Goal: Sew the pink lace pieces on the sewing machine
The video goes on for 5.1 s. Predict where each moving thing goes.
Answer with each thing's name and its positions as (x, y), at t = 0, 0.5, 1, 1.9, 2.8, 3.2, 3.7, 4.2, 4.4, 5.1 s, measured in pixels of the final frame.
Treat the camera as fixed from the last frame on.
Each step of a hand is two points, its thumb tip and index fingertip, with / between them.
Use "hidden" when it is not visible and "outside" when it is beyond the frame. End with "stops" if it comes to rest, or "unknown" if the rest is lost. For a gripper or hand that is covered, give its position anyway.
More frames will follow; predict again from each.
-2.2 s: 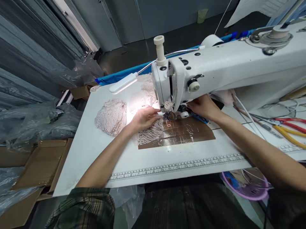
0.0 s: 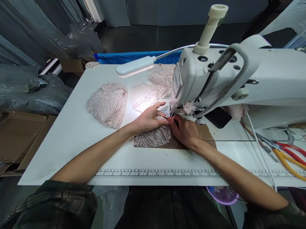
pink lace piece: (153, 134) (154, 134) (154, 133) (153, 133) (155, 108) (154, 102) stops
pink lace piece: (108, 103) (108, 103) (108, 103) (108, 103) (108, 103) (108, 103) (108, 106) (104, 107) (149, 140) (153, 139)
blue thread snips: (171, 120) (178, 120) (173, 122) (172, 119) hidden hidden hidden hidden hidden (208, 128)
left hand: (170, 124)/(168, 106) (169, 124)/(167, 108) (170, 124)/(168, 112) (169, 122)/(167, 109) (156, 114)/(152, 113) (146, 100)/(149, 97) (101, 109)/(100, 107) (114, 110)/(114, 116) (156, 143)/(155, 144) (156, 132)/(153, 131)
right hand: (168, 118)/(171, 124) (178, 118)/(176, 125) (173, 119)/(173, 125) (170, 118)/(171, 123) (192, 121)/(191, 126) (197, 123)/(192, 116) (192, 132)/(187, 128) (190, 134)/(184, 129) (190, 133)/(184, 130) (179, 150)/(169, 141)

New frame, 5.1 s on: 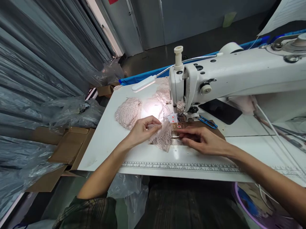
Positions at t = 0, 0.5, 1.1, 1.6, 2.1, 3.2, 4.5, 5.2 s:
pink lace piece: (162, 134) (160, 142) (167, 133) stops
left hand: (162, 127)/(161, 128) (155, 116)/(158, 115) (176, 136)/(179, 124) (173, 136)/(178, 133) (174, 132)/(175, 133) (177, 134)/(177, 135) (176, 135)/(179, 135) (175, 134)/(177, 126)
right hand: (183, 142)/(175, 136) (179, 136)/(179, 139) (181, 128)/(186, 128) (178, 135)/(175, 135) (187, 126)/(180, 123) (188, 129)/(178, 126) (190, 127)/(182, 123) (187, 135)/(178, 133)

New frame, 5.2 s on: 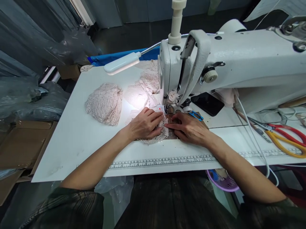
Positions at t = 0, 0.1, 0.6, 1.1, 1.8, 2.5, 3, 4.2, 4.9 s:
pink lace piece: (152, 127) (152, 127) (151, 126) (150, 123) (150, 123) (149, 122) (149, 123) (149, 114) (149, 113)
left hand: (162, 128)/(164, 120) (162, 128)/(164, 120) (163, 129)/(164, 119) (162, 123)/(166, 116) (162, 124)/(165, 116) (163, 125)/(164, 119) (164, 126)/(164, 118) (165, 118)/(164, 111) (165, 121)/(165, 123)
right hand: (175, 129)/(165, 127) (174, 130)/(165, 127) (174, 130)/(165, 127) (173, 128)/(166, 126) (171, 129)/(164, 126) (173, 128)/(163, 127) (173, 128)/(164, 127) (173, 122)/(166, 117) (180, 113)/(175, 114)

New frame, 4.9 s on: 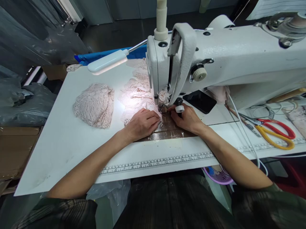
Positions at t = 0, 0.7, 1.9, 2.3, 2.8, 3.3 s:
pink lace piece: (142, 114) (142, 115) (142, 112) (142, 111) (140, 108) (140, 104)
left hand: (159, 121)/(159, 123) (159, 123)/(159, 123) (157, 129)/(159, 126) (157, 128)/(159, 122) (157, 127)/(158, 119) (158, 126)/(158, 114)
right hand: (173, 112)/(169, 113) (168, 121)/(161, 115) (168, 123)/(159, 119) (166, 120)/(160, 114) (166, 121)/(160, 115) (170, 116)/(167, 118)

